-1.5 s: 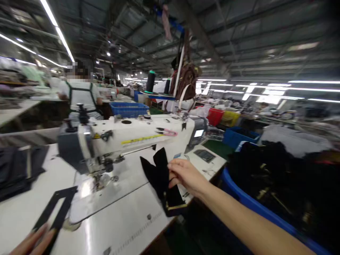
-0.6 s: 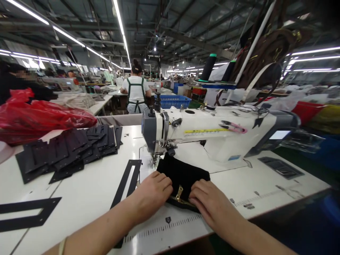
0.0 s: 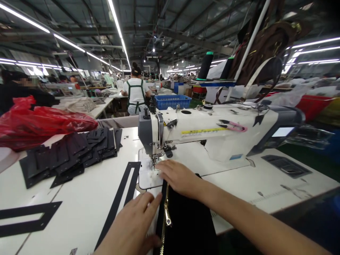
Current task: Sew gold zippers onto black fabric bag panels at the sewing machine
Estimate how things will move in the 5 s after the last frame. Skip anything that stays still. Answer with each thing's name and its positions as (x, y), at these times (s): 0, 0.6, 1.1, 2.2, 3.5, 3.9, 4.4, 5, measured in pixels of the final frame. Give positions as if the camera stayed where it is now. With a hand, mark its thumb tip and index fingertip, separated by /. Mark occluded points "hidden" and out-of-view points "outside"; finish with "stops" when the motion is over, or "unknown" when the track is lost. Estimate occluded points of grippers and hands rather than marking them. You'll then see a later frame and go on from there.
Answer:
black fabric panel with gold zipper: (185, 218) (184, 209) (184, 205) (179, 207) (186, 183) (187, 181) (187, 187) (183, 184)
black slotted rectangular zipper frame: (121, 201) (121, 201) (121, 201) hidden (159, 195) (150, 189) (162, 199) (160, 196)
left hand: (150, 236)/(163, 199) (165, 238)/(165, 196) (168, 229)/(161, 179) unknown
right hand: (160, 175)/(158, 171) (177, 166)/(183, 168) (186, 169)/(181, 158) (166, 196)/(154, 182) (168, 191)/(156, 172) (166, 192)/(157, 171) (170, 194)/(158, 178) (171, 195)/(156, 178)

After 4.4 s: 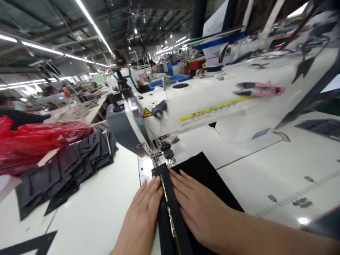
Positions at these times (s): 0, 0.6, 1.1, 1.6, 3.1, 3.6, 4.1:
black fabric panel with gold zipper: (201, 191) (195, 188) (189, 168) (189, 168) (197, 186) (193, 178) (190, 169)
black slotted rectangular zipper frame: (170, 214) (167, 211) (165, 190) (165, 189) (167, 197) (166, 192) (163, 178)
left hand: (155, 204)/(166, 190) (155, 202)/(165, 188) (155, 185)/(163, 174) (155, 185)/(162, 174) (154, 187)/(163, 180) (157, 185)/(163, 177) (153, 173)/(159, 169)
right hand: (180, 205)/(160, 186) (182, 205)/(159, 186) (179, 187)/(157, 173) (177, 187)/(157, 172) unknown

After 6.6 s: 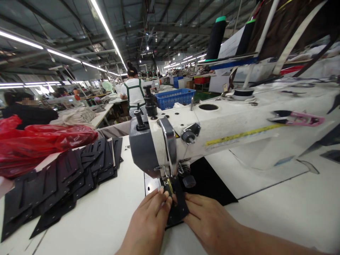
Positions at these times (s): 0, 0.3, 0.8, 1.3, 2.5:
black fabric panel with gold zipper: (203, 188) (201, 180) (201, 178) (200, 177) (198, 172)
black slotted rectangular zipper frame: (172, 193) (172, 187) (170, 186) stops
left hand: (168, 209)/(173, 200) (168, 200)/(174, 193) (164, 204)/(169, 196) (166, 199)/(171, 197) (162, 192)/(168, 191)
right hand: (183, 216)/(177, 219) (179, 204)/(169, 206) (186, 199)/(170, 198) (185, 201)/(168, 200) (175, 188)/(170, 192)

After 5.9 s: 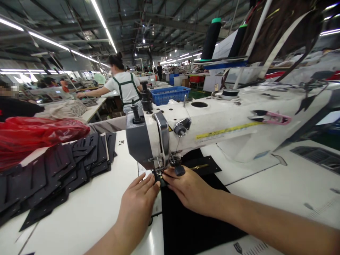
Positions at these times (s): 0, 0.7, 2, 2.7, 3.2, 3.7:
black fabric panel with gold zipper: (197, 209) (194, 208) (191, 199) (185, 215) (193, 226) (182, 226)
black slotted rectangular zipper frame: (189, 170) (188, 168) (187, 163) (175, 216) (183, 193) (178, 196)
left hand: (155, 191)/(162, 186) (156, 188)/(162, 184) (156, 181)/(158, 182) (149, 221)/(157, 209) (181, 242)/(185, 216) (162, 194)/(165, 189)

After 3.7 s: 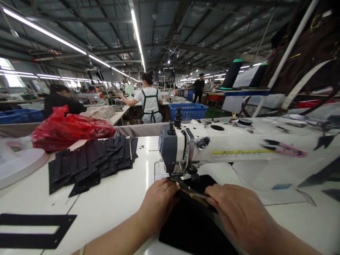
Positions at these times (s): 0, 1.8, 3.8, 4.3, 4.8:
black fabric panel with gold zipper: (195, 220) (205, 212) (210, 222) (209, 226) (209, 225)
black slotted rectangular zipper frame: (193, 196) (181, 210) (183, 229) (181, 225) (181, 222)
left hand: (177, 195)/(180, 191) (170, 196)/(173, 202) (172, 200)/(176, 201) (170, 200)/(174, 204) (173, 208)/(176, 210)
right hand: (213, 201)/(205, 200) (207, 175)/(201, 175) unknown

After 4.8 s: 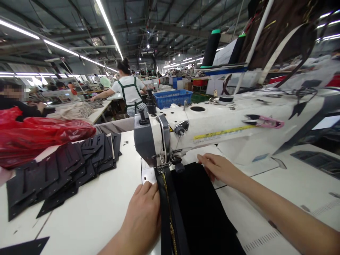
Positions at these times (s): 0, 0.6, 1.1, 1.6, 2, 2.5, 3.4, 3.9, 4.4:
black fabric panel with gold zipper: (198, 211) (198, 212) (201, 210) (203, 210) (200, 208) (201, 204) (198, 211) (200, 211) (203, 212)
black slotted rectangular zipper frame: (171, 216) (172, 212) (174, 217) (177, 216) (182, 215) (180, 210) (173, 215) stops
left hand: (161, 203)/(165, 204) (158, 198)/(163, 196) (158, 197)/(170, 187) (162, 194)/(171, 186) (167, 192)/(172, 187) (163, 193)/(172, 186) (155, 192)/(157, 194) (160, 193)/(163, 197) (159, 193)/(163, 198)
right hand: (197, 157)/(199, 165) (185, 170)/(183, 172) (174, 189)/(164, 178) (175, 188)/(165, 178) (177, 188)/(165, 177) (177, 188)/(164, 176) (173, 190)/(163, 177) stops

